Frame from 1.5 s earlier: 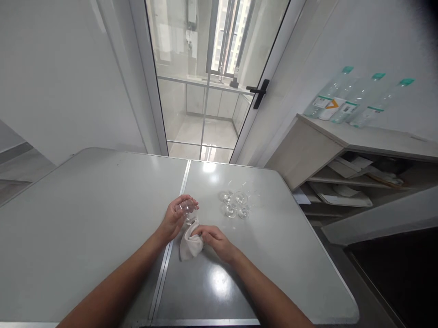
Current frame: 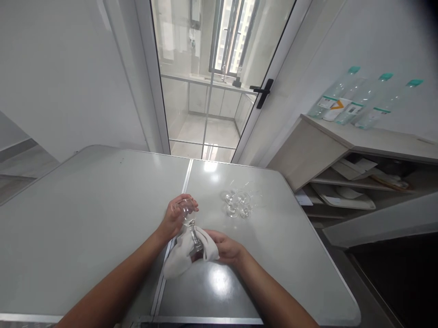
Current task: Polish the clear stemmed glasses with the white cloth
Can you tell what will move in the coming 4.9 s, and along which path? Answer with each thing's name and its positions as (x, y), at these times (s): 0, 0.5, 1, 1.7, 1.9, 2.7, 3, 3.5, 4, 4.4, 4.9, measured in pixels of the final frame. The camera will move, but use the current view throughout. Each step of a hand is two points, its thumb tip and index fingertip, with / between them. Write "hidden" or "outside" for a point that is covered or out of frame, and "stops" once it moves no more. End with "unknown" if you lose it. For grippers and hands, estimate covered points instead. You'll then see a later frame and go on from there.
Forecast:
white cloth: (190, 251) (208, 223) (188, 244) (195, 233) (194, 233) (207, 220) (200, 229) (200, 220) (204, 223) (209, 218) (212, 216)
clear stemmed glass: (189, 214) (190, 207) (189, 207) (193, 215) (192, 213) (185, 205) (194, 215) (182, 204) (193, 220) (197, 222) (200, 227)
left hand: (179, 209)/(191, 198) (181, 199)/(187, 193) (185, 200)/(187, 193) (197, 220)/(199, 204) (191, 213)/(194, 200) (189, 206)/(188, 194) (193, 217)/(197, 201) (187, 207)/(184, 192) (202, 232)/(197, 207) (204, 237)/(197, 212) (206, 240)/(203, 218)
right hand: (207, 252)/(189, 241) (205, 226)/(208, 223) (201, 238)/(192, 242) (196, 230)/(194, 232) (197, 230)/(195, 235) (212, 220)/(207, 210) (198, 226)/(192, 225) (207, 216)/(201, 221) (205, 219)/(202, 221) (211, 216)/(207, 213) (208, 219)/(209, 212)

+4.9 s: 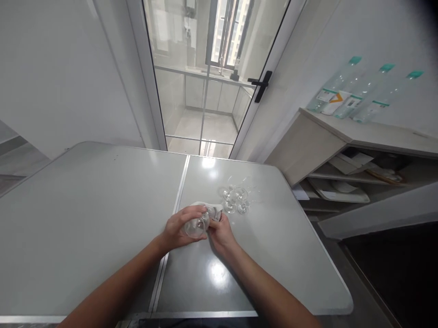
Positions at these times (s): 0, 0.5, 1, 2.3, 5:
white cloth: (209, 213) (212, 215) (213, 213) (217, 280) (220, 279)
clear stemmed glass: (197, 224) (198, 221) (200, 222) (197, 206) hidden
bunch of clear stemmed glasses: (235, 198) (235, 198) (235, 198) (235, 198) (247, 204)
left hand: (204, 237)/(200, 215) (203, 235)/(202, 213) (206, 236)/(205, 214) (207, 212)/(200, 196) (245, 200)/(251, 197)
right hand: (205, 216)/(207, 209) (209, 210)/(209, 210) (208, 213)/(210, 209) (236, 309)/(215, 291) (223, 311)/(198, 295)

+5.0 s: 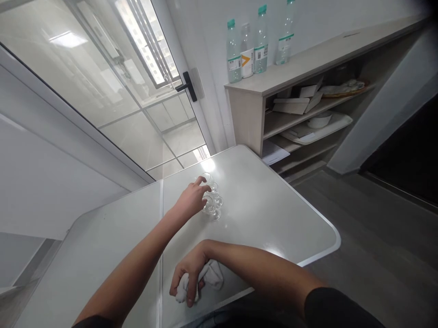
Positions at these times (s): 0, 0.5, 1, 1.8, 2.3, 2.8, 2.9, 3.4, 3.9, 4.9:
white cloth: (198, 282) (199, 283) (199, 282) (197, 283) (198, 284) (197, 286) (198, 286) (167, 269) (184, 231) (165, 240)
bunch of clear stemmed glasses: (212, 200) (209, 202) (196, 211) (163, 228) (145, 238) (131, 250) (129, 250) (111, 253) stops
clear stemmed glass: hidden hidden hidden hidden hidden hidden hidden hidden (133, 267) (129, 250)
left hand: (204, 199)/(211, 193) (202, 202)/(208, 199) (188, 209)/(194, 207) (155, 230)/(159, 227) (140, 241)/(143, 239) (125, 251)/(128, 248) (125, 251)/(128, 247) (103, 281)/(99, 278) (145, 260)/(135, 260) (153, 244)/(145, 259)
right hand: (198, 310)/(182, 304) (194, 311)/(180, 301) (196, 309)/(187, 300) (196, 310)/(188, 297) (196, 312)/(189, 297) (195, 313)/(189, 299) (195, 313)/(189, 299) (173, 245)/(169, 251) (186, 218)/(182, 224) (173, 234)/(173, 230)

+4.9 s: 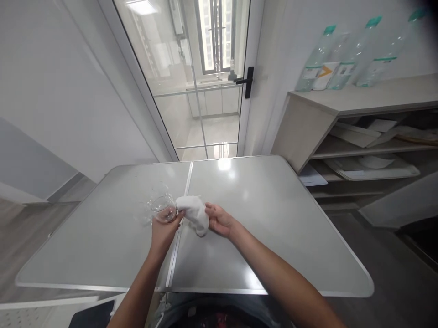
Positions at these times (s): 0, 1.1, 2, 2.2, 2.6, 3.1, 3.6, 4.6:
white cloth: (194, 213) (216, 207) (222, 208) (222, 206) (225, 212) (222, 207) (223, 207) (229, 205)
clear stemmed glass: (165, 209) (215, 210) (212, 216) (216, 211) (219, 218) (220, 211) (220, 211) (222, 214)
left hand: (184, 212)/(175, 222) (218, 219)/(215, 207) (218, 215)/(211, 229) (220, 220)/(216, 216) (217, 211)/(215, 229) (223, 218)/(216, 223) (223, 220)/(219, 209) (218, 210)/(222, 226)
right hand: (205, 211)/(201, 207) (222, 206)/(219, 190) (224, 216)/(217, 202) (223, 211)/(217, 200) (227, 213)/(219, 203) (226, 201)/(220, 196) (224, 201)/(220, 197) (231, 204)/(224, 202)

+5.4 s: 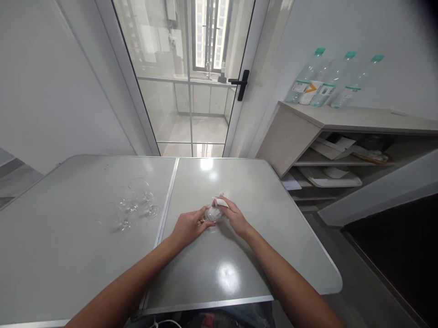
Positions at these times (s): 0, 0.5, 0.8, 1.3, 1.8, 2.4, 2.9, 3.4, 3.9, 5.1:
white cloth: (217, 209) (235, 192) (223, 198) (216, 211) (217, 204) (216, 211) (214, 212) (217, 212) (219, 199) (204, 231)
clear stemmed glass: (211, 216) (220, 206) (215, 206) (210, 211) (217, 214) (212, 217) (212, 219) (215, 219) (211, 203) (199, 213)
left hand: (214, 223)/(210, 212) (211, 217)/(213, 209) (210, 213)/(208, 225) (203, 215)/(202, 222) (211, 221)/(211, 222) (201, 221)/(206, 223) (201, 217)/(201, 224) (209, 223)/(209, 221) (207, 209)/(207, 217) (203, 218)/(203, 202)
right hand: (219, 203)/(213, 206) (242, 188)/(242, 181) (232, 193)/(218, 191) (213, 230)/(202, 216) (227, 202)/(219, 200) (211, 217)/(208, 209) (216, 226)/(213, 229) (219, 207)/(212, 214) (215, 206)/(215, 195) (204, 234)/(200, 233)

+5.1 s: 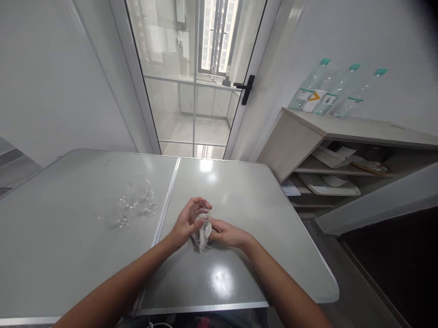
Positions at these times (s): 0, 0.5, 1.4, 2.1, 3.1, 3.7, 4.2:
white cloth: (203, 232) (206, 214) (220, 212) (220, 208) (219, 201) (210, 224) (207, 225)
left hand: (203, 220)/(204, 203) (203, 216)/(197, 198) (199, 202)/(205, 204) (202, 211)/(212, 204) (202, 218)/(211, 203) (203, 211)/(198, 197) (201, 209)/(198, 197)
right hand: (204, 235)/(199, 235) (209, 218)/(204, 217) (231, 194)/(224, 197) (223, 208)/(229, 182) (220, 207)/(220, 195) (210, 214)/(201, 224) (204, 221)/(204, 217)

